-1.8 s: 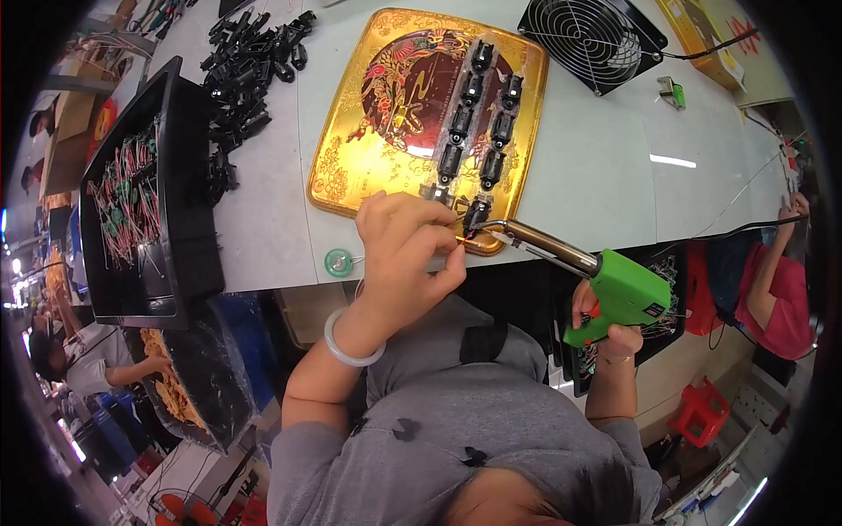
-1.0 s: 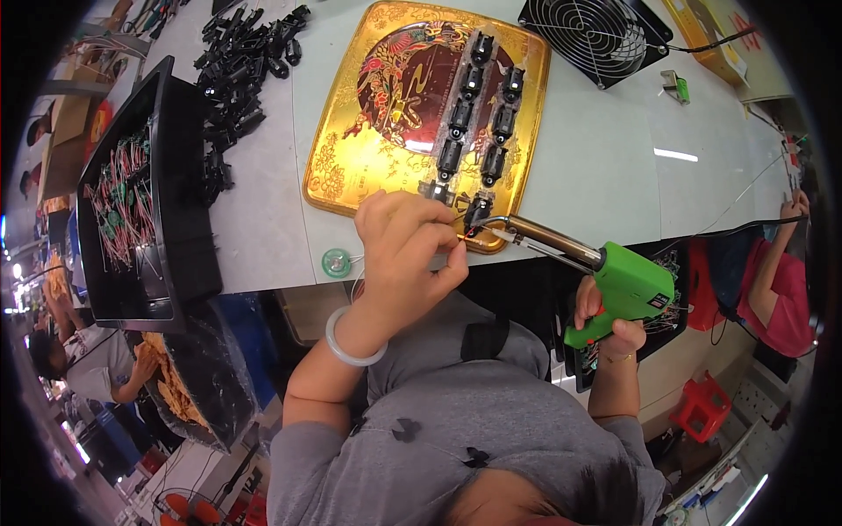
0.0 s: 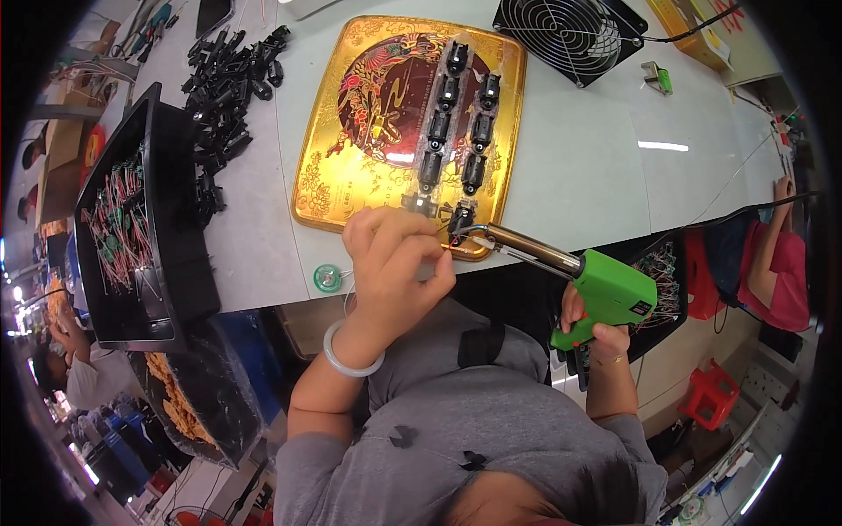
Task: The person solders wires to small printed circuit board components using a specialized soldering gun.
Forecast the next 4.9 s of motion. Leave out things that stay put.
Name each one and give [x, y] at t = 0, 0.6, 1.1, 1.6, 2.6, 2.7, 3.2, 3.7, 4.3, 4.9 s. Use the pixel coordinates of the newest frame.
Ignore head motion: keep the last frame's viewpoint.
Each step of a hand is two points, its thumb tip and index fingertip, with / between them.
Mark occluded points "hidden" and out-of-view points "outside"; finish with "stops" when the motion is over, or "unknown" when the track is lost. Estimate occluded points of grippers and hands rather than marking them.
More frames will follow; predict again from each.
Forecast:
green soldering gun: [601, 279] [594, 291] [629, 282] [612, 171] [596, 151] [594, 153] [590, 152] [588, 156] [527, 213] [623, 177]
green circuit board with wires and small speaker: [333, 277] [333, 278] [333, 277] [332, 276] [411, 233] [418, 242] [156, 316] [133, 161] hidden hidden
black plastic socket component: [462, 220] [462, 220] [462, 220] [462, 220] [462, 220] [462, 220] [226, 347] hidden hidden hidden
left hand: [441, 258]/[434, 254] [441, 256]/[434, 253] [441, 253]/[436, 251] [443, 251]/[438, 251] [429, 251]/[387, 242] [436, 258]/[402, 249] [170, 326]/[160, 300] [135, 151]/[125, 152] [344, 248]/[316, 201] outside
right hand: [602, 324]/[579, 313] [578, 330]/[565, 312] [609, 329]/[580, 293] [618, 247]/[561, 186] [604, 225]/[554, 175] [602, 225]/[554, 177] [598, 218]/[552, 177] [595, 229]/[547, 186] [535, 292]/[487, 241] [622, 247]/[586, 184]

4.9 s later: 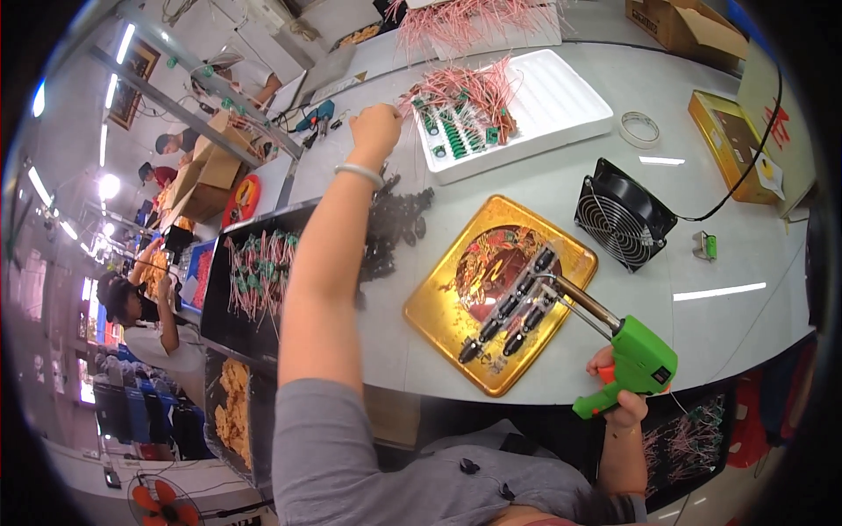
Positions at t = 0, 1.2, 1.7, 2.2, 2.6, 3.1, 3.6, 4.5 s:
green soldering gun: [637, 347] [637, 341] [639, 340] [640, 359] [594, 382] [576, 391] [556, 371] [598, 375]
green circuit board with wires and small speaker: [410, 108] [390, 71] [258, 59] [445, 413] [496, 448] [484, 433] [447, 305] hidden
left hand: [398, 124]/[398, 125] [349, 47]/[345, 49] [243, 63]/[245, 55] [434, 414]/[444, 390] [488, 448]/[493, 423] [478, 430]/[475, 432] [442, 312]/[436, 320] [430, 330]/[425, 326]
right hand: [622, 400]/[609, 352] [632, 391]/[605, 358] [628, 392]/[612, 346] [595, 420]/[595, 353] [515, 433]/[551, 378] [510, 434]/[530, 389] [529, 423]/[523, 379] [559, 426]/[562, 378]

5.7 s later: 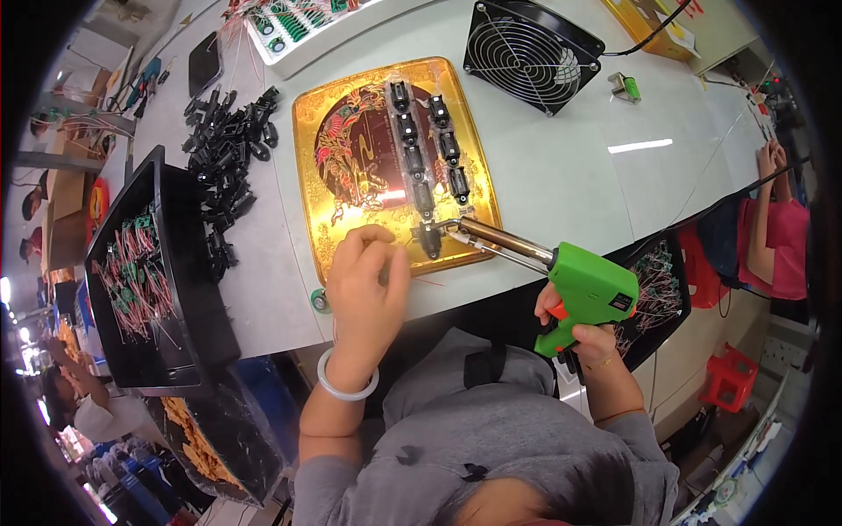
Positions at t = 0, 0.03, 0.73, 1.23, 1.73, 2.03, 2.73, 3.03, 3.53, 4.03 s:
green circuit board with wires and small speaker: [322, 299] [324, 299] [326, 303] [327, 307] [334, 306] stops
left hand: [398, 253]/[391, 261] [399, 254]/[392, 260] [389, 254]/[387, 249] [398, 250]/[394, 251] [419, 249]/[414, 254] stops
right hand: [581, 331]/[550, 300] [580, 331]/[550, 301] [582, 327]/[553, 302] [585, 328]/[555, 296] [581, 330]/[553, 307] [579, 326]/[554, 311] [579, 323]/[555, 310] [578, 319]/[554, 308] [573, 323]/[553, 305] [562, 331]/[546, 320]

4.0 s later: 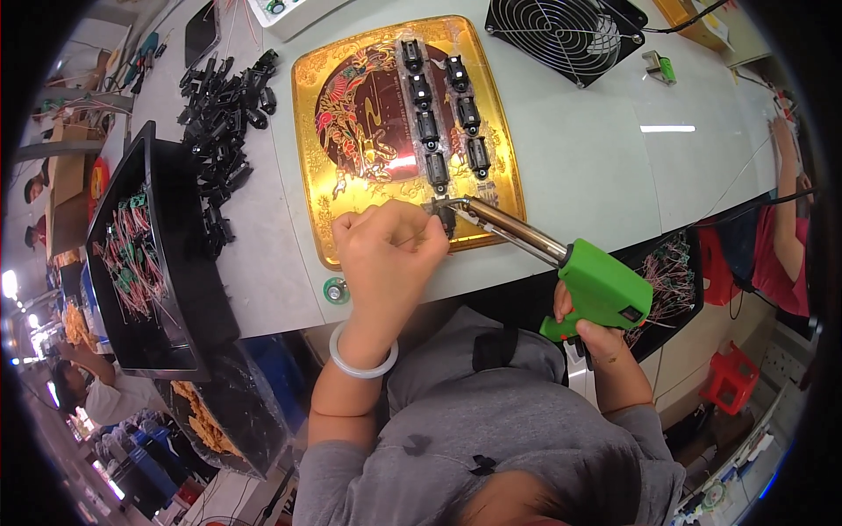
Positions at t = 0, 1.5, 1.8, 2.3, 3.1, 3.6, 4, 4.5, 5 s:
green soldering gun: [593, 275] [602, 253] [600, 254] [597, 257] [625, 202] [586, 157] [583, 154] [583, 155] [583, 173]
right hand: [582, 325]/[564, 310] [615, 308]/[571, 295] [612, 307]/[570, 297] [603, 308]/[570, 304] [635, 274]/[568, 227] [614, 225]/[541, 187] [610, 219]/[540, 184] [612, 225]/[539, 187] [599, 249]/[534, 201]

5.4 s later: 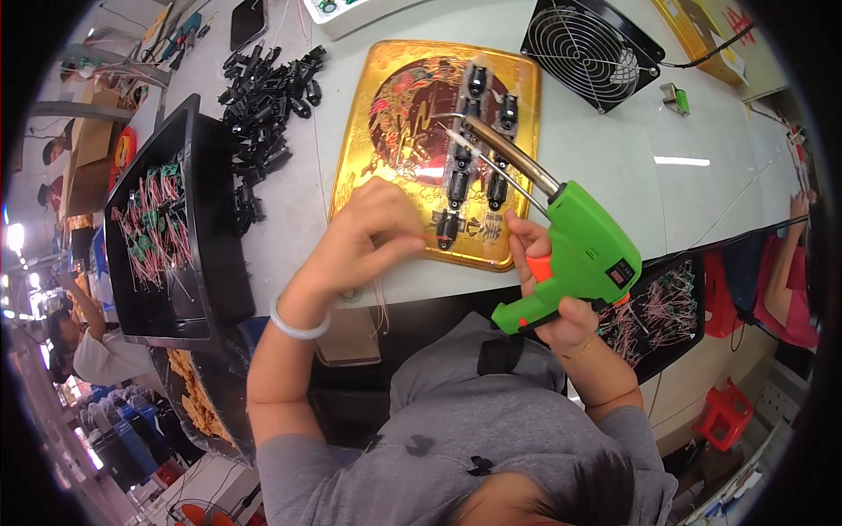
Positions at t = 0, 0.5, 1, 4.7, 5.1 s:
green soldering gun: [579, 230] [573, 257] [601, 262] [587, 297] [587, 295]
green circuit board with wires and small speaker: [374, 287] [362, 313] [364, 336] hidden [341, 296]
left hand: [419, 242]/[416, 238] [404, 261]/[415, 247] [417, 264]/[421, 255] unknown
right hand: [562, 309]/[532, 242] [536, 327]/[521, 258] [574, 331]/[549, 270] [577, 356]/[553, 314] [579, 345]/[558, 328]

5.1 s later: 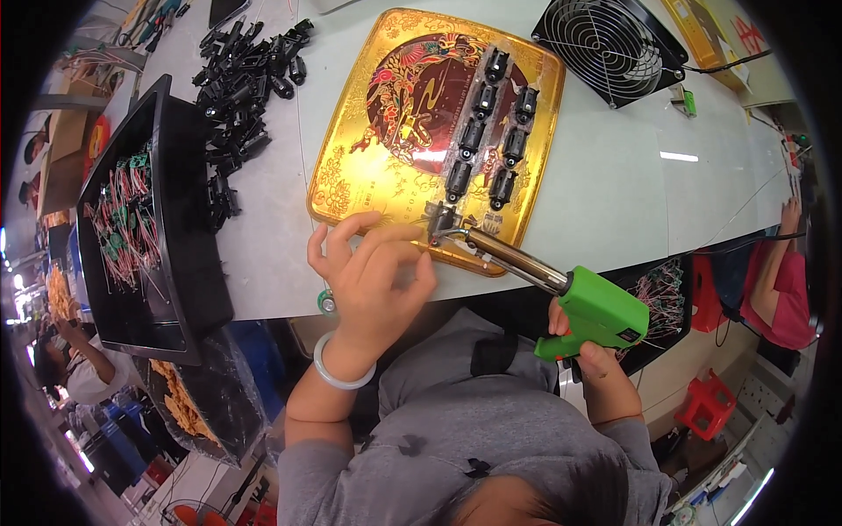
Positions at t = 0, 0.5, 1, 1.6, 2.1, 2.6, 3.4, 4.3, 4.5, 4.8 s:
green soldering gun: [593, 299] [593, 294] [592, 302] [595, 193] [590, 187] [599, 193] [594, 191] [641, 204] stops
green circuit board with wires and small speaker: [329, 301] [330, 299] [330, 301] [331, 303] [359, 240] [386, 238] [77, 227] hidden hidden hidden
right hand: [587, 351]/[562, 330] [585, 343]/[561, 327] [576, 353]/[555, 323] [614, 274]/[550, 231] [608, 265]/[542, 228] [619, 264]/[556, 228] [612, 259]/[557, 226] [644, 274]/[592, 221] [645, 267]/[593, 218] [648, 263]/[594, 218]

